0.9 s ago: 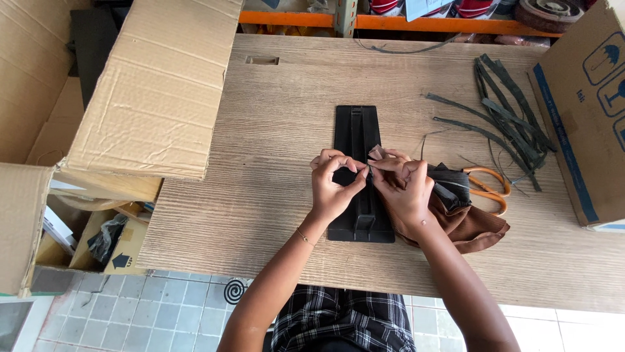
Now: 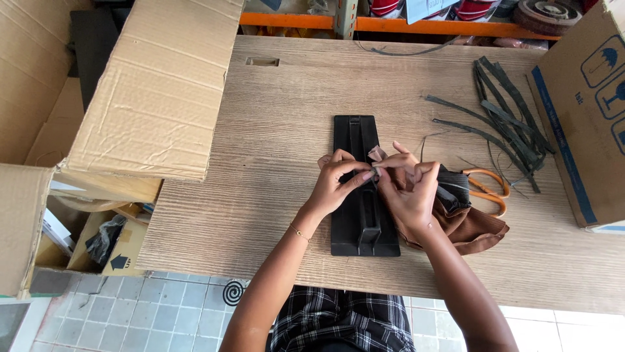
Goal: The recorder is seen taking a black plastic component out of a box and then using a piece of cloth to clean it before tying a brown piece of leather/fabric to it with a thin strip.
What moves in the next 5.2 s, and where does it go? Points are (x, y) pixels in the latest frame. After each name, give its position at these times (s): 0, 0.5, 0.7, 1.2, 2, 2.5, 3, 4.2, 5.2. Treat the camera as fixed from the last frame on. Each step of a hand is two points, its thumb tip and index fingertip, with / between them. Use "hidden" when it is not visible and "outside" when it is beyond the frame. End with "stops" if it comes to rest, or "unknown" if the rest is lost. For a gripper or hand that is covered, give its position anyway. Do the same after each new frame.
left hand: (371, 177)/(371, 169) (373, 182)/(372, 174) (371, 182)/(372, 175) (368, 184)/(366, 178) (376, 182)/(368, 180) (377, 181)/(366, 171) (377, 184)/(375, 173) (379, 184)/(373, 174) (383, 193)/(379, 184)
right hand: (379, 167)/(411, 171) (374, 172)/(406, 174) (374, 170)/(406, 174) (371, 181)/(373, 174) (374, 175)/(377, 173) (378, 172)/(377, 171) (376, 173)/(376, 171) (376, 177)/(375, 170) (382, 174)/(385, 173)

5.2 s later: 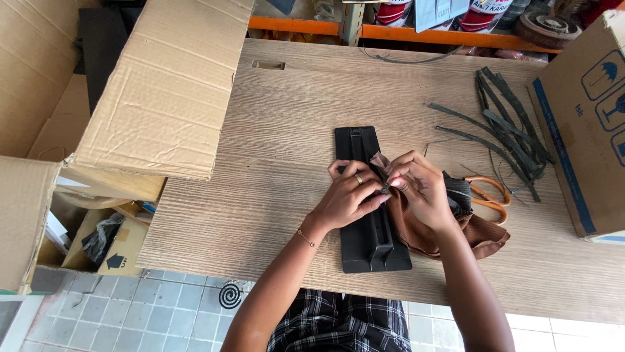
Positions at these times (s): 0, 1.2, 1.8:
black plastic trowel-like component: (368, 198) (359, 161) (355, 163)
left hand: (388, 199)/(383, 190) (375, 209)/(376, 163) (376, 208)/(372, 158)
right hand: (388, 180)/(391, 179) (371, 205)/(378, 192) (364, 220)/(371, 224)

